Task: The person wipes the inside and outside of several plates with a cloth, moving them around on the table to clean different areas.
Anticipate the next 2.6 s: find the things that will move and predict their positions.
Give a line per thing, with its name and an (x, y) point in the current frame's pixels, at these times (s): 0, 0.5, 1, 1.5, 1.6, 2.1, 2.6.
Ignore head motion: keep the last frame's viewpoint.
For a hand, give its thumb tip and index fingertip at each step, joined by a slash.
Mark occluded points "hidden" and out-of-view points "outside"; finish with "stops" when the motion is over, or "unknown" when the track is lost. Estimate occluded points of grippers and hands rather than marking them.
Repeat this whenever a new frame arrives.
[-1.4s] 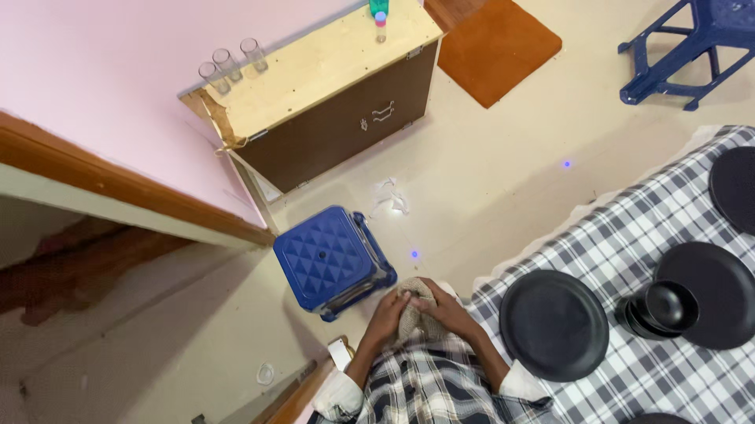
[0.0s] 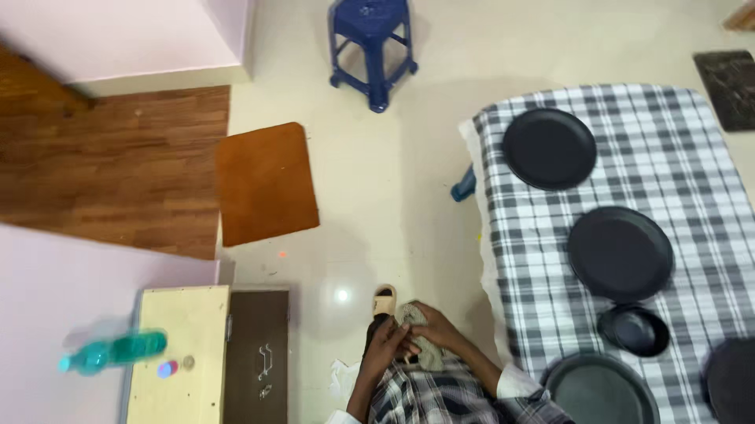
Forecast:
beige cloth: (419, 336) (434, 329) (488, 317) (496, 306) (497, 306) (541, 310) (590, 285)
round black plate: (621, 253) (621, 253) (621, 253) (621, 283) (620, 282) (593, 260) (584, 261)
left hand: (405, 323)/(408, 326) (433, 314)/(435, 317) (492, 285)/(487, 290) (537, 273)/(525, 256) (535, 270)/(523, 256) (510, 248)/(519, 236) (482, 264)/(492, 262)
right hand: (409, 327)/(404, 306) (432, 326)/(454, 303) (502, 314)/(511, 307) (512, 296)/(540, 304) (513, 298)/(540, 301) (560, 313)/(570, 316) (568, 274)/(589, 273)

